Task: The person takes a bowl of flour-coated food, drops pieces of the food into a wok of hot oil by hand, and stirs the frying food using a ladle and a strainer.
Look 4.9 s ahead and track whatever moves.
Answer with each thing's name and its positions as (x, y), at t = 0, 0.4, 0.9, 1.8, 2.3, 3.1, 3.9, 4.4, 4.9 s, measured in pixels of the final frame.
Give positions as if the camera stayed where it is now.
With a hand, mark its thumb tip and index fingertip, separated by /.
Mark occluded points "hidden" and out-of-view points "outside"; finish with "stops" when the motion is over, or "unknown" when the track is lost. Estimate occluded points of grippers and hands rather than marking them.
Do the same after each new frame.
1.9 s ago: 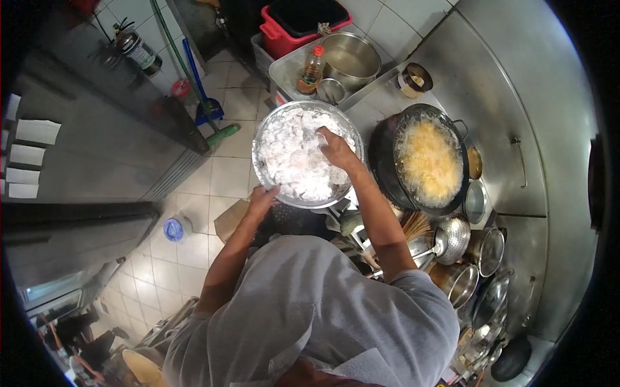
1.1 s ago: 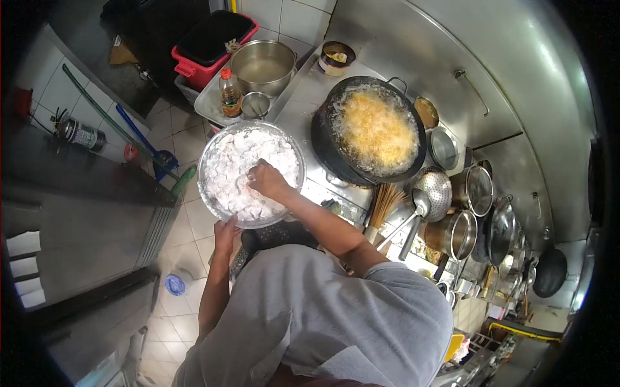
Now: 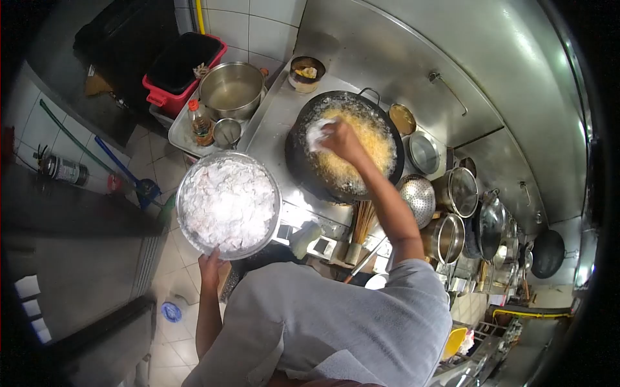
handful of flour-coated food pieces: (318, 134) (360, 117) hidden hidden hidden hidden hidden hidden hidden
handful of flour-coated food pieces: hidden hidden hidden hidden hidden (208, 208) (310, 143) (315, 118) hidden
right hand: (317, 143)/(324, 131) (360, 116)/(363, 110) (379, 112)/(378, 107) (216, 224)/(204, 212) (222, 193)/(212, 183) (213, 214)/(204, 206) (314, 146)/(310, 134) (316, 122)/(313, 115) (224, 242)/(208, 243)

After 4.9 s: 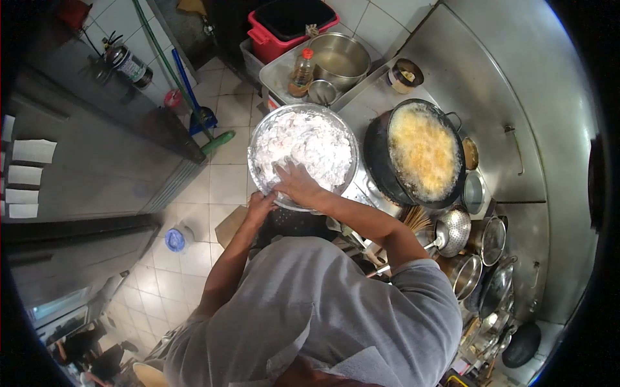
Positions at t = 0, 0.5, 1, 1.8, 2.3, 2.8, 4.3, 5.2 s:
right hand: (289, 188)/(273, 183) (300, 150)/(297, 130) (306, 143)/(306, 131) (311, 143)/(304, 138) (316, 148)/(315, 145) (410, 155)/(412, 148) (306, 188)/(298, 172) (314, 149)/(311, 132)

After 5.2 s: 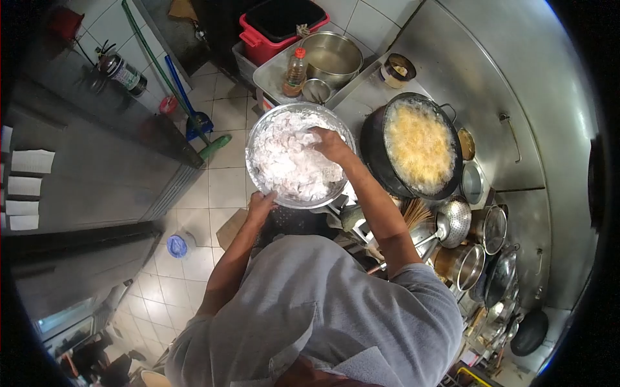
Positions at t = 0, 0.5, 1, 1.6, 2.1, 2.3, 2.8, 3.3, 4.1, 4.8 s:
handful of flour-coated food pieces: hidden hidden (319, 138) (421, 165) (433, 156) hidden hidden hidden hidden hidden
right hand: (311, 147)/(308, 130) (299, 146)/(295, 130) (327, 146)/(324, 133) (420, 168)/(424, 161) (434, 158)/(436, 153) (445, 154)/(445, 151) (320, 150)/(322, 130) (293, 165)/(290, 144) (311, 146)/(308, 136) (306, 141)/(304, 129)

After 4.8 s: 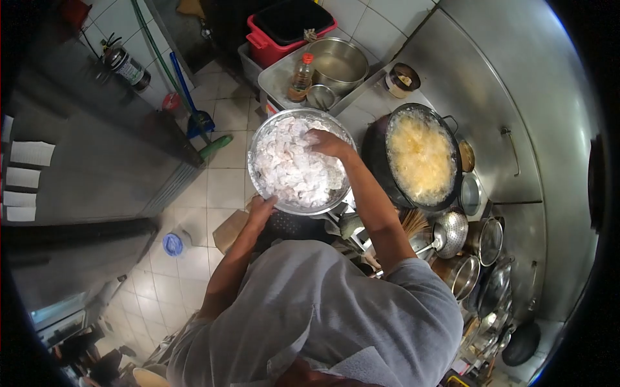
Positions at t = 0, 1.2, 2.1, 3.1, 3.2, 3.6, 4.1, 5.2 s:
handful of flour-coated food pieces: hidden hidden hidden hidden (302, 138) (316, 136) (431, 176) hidden
right hand: (309, 148)/(308, 136) (416, 119)/(421, 110) (379, 133)/(377, 126) (303, 147)/(303, 134) (303, 144)/(304, 132) (316, 141)/(319, 129) (433, 179)/(435, 176) (466, 168)/(470, 160)

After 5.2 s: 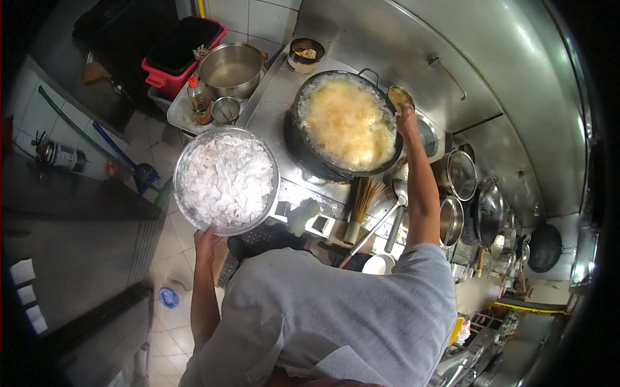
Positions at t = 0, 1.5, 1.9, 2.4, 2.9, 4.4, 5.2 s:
right hand: (399, 115)/(400, 104) (232, 163)/(225, 149) (219, 179)/(210, 165) (209, 189)/(210, 173) (249, 165)/(254, 147) (221, 204)/(204, 188) (215, 170)/(209, 158)

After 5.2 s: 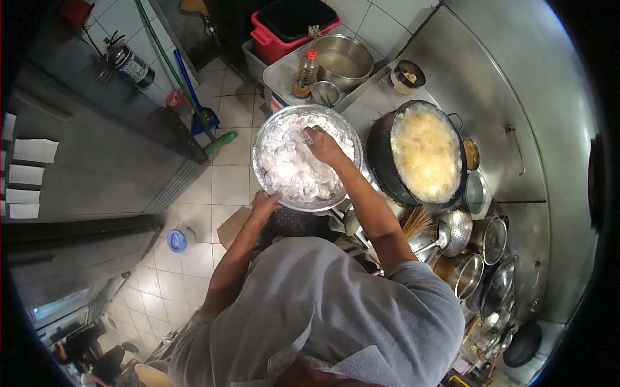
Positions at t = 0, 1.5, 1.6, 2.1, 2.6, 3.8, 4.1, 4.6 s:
handful of flour-coated food pieces: hidden hidden hidden hidden hidden (319, 156) (411, 161) (453, 178)
right hand: (308, 144)/(305, 130) (424, 141)/(421, 132) (439, 139)/(437, 131) (300, 150)/(302, 129) (276, 178)/(263, 162) (325, 165)/(321, 150) (414, 167)/(418, 156) (456, 181)/(459, 175)

